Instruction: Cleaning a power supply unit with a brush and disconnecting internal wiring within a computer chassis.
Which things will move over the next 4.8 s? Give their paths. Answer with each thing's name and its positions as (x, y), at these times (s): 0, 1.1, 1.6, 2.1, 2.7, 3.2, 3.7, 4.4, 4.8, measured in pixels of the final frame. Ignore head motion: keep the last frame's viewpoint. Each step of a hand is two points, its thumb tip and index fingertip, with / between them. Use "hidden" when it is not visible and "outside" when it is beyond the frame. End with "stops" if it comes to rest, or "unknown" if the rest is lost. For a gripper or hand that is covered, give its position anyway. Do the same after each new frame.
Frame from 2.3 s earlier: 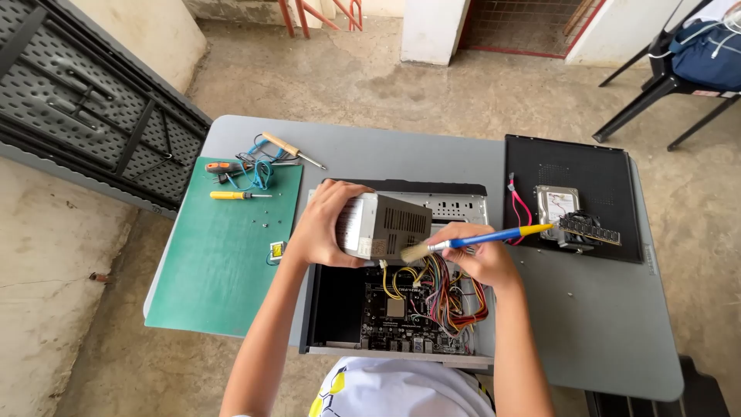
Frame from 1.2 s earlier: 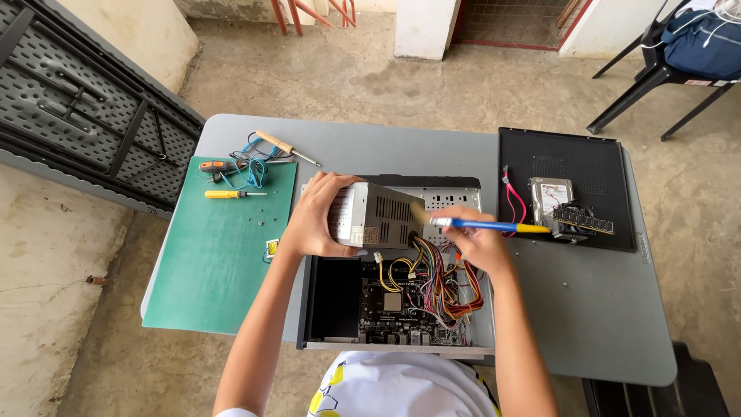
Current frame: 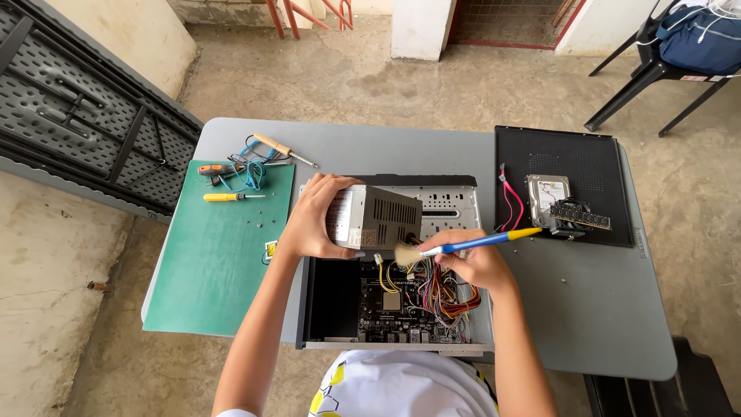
paintbrush with blue and yellow handle: (469, 244) (466, 236) (456, 234) (464, 235) (470, 226) (474, 215) (457, 220) (470, 228) (465, 220)
right hand: (432, 252)/(420, 250) (430, 244)/(420, 241) (414, 245)/(401, 239) (421, 242)/(408, 237) (432, 222)/(421, 209) (437, 206)/(427, 193) (419, 216)/(407, 206) (430, 228)/(420, 218) (422, 216)/(413, 202)

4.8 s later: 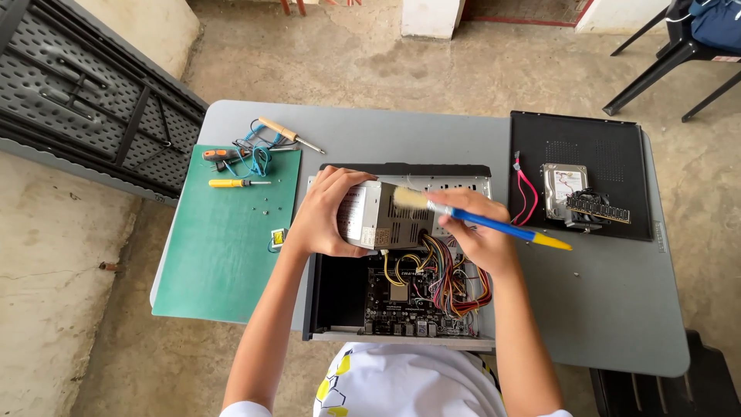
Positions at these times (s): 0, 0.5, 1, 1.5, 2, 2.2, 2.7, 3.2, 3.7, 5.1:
paintbrush with blue and yellow handle: (482, 221) (472, 235) (492, 222) (480, 231) (494, 233) (485, 228) (487, 233) (493, 215) (479, 232) (493, 214)
right hand: (436, 214)/(426, 200) (428, 246)/(414, 239) (452, 220)/(440, 211) (434, 241)/(420, 235) (451, 243)/(438, 238) (437, 229)/(428, 220) (443, 238)/(433, 229) (444, 204)/(443, 198) (429, 225)/(435, 234) (449, 191)/(452, 202)

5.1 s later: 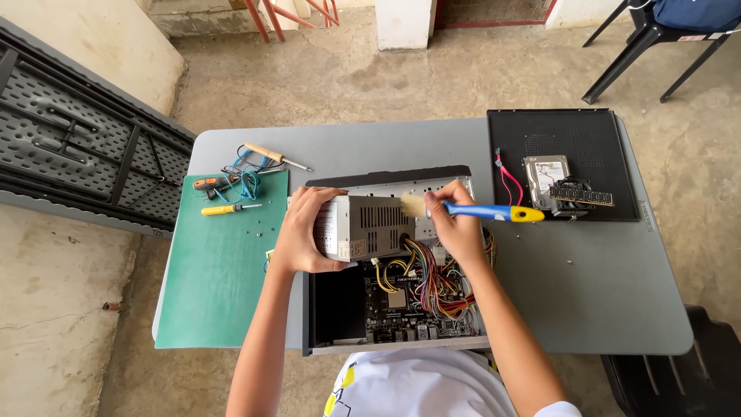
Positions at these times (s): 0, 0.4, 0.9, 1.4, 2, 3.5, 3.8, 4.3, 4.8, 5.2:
paintbrush with blue and yellow handle: (471, 211) (466, 218) (464, 229) (458, 238) (472, 216) (461, 236) (462, 233) (454, 245) (460, 232) (456, 235)
right hand: (426, 193)/(431, 204) (422, 199)/(424, 212) (407, 224)/(412, 234) (416, 239)/(415, 246) (436, 202)/(438, 207) (417, 228)/(417, 236) (420, 221)/(419, 226) (407, 241)/(408, 249) (412, 234)/(412, 244) (408, 241)/(407, 247)

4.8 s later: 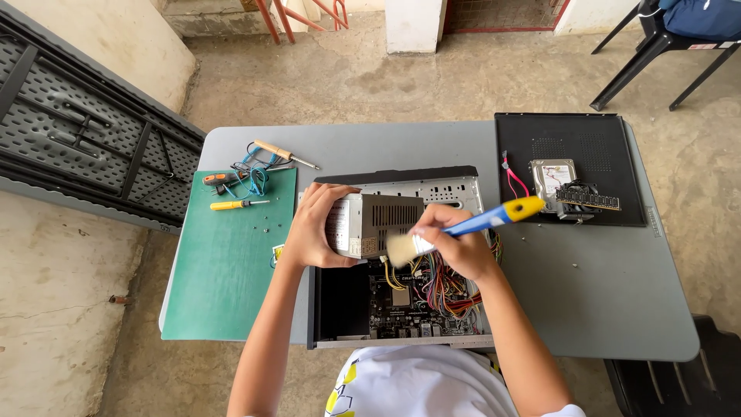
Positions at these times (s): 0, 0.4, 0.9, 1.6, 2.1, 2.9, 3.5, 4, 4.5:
paintbrush with blue and yellow handle: (465, 227) (462, 230) (470, 249) (466, 228) (458, 242) (463, 226) (461, 233) (455, 227) (459, 236)
right hand: (419, 228)/(418, 238) (414, 235)/(413, 242) (420, 248)/(412, 240) (415, 220)/(412, 216) (406, 241)/(407, 243) (409, 221)/(410, 209) (407, 237)/(408, 226) (401, 230)/(403, 225) (406, 229)/(412, 233)

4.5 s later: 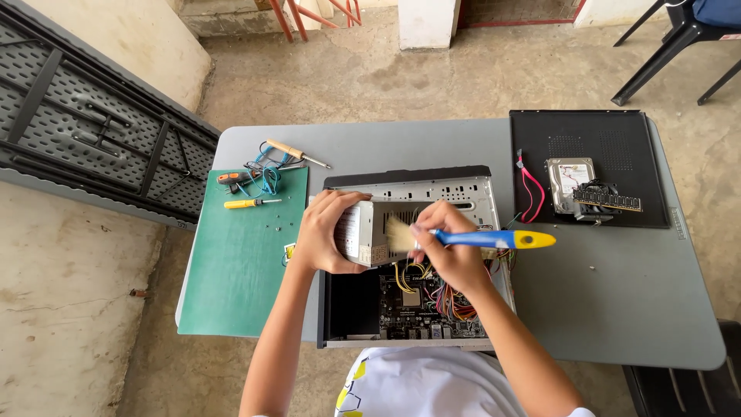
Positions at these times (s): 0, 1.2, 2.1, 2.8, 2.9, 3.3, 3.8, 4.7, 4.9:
right hand: (414, 231)/(421, 235) (429, 235)/(421, 230) (424, 234)/(420, 234) (422, 245)/(426, 253) (428, 242)/(428, 248) (429, 248)/(431, 256) (424, 247)/(422, 253) (434, 218)/(430, 218) (429, 238)/(429, 248)

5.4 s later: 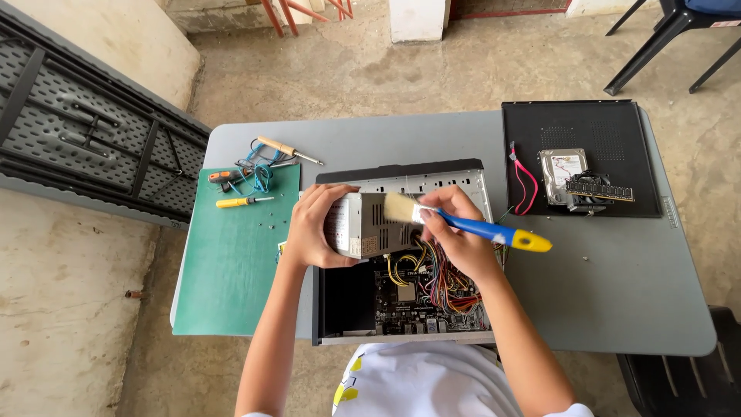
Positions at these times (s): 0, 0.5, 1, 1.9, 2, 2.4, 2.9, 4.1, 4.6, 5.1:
paintbrush with blue and yellow handle: (467, 225) (447, 228) (457, 228) (467, 222) (473, 217) (468, 218) (453, 233) (471, 236) (480, 228) (508, 221)
right hand: (424, 214)/(421, 208) (410, 238)/(402, 248) (399, 230)/(394, 236) (409, 222)/(412, 228) (414, 201)/(418, 206) (403, 203)/(409, 205) (391, 226)/(397, 234) (424, 244)/(428, 253) (427, 231)/(434, 242) (454, 207)/(456, 211)

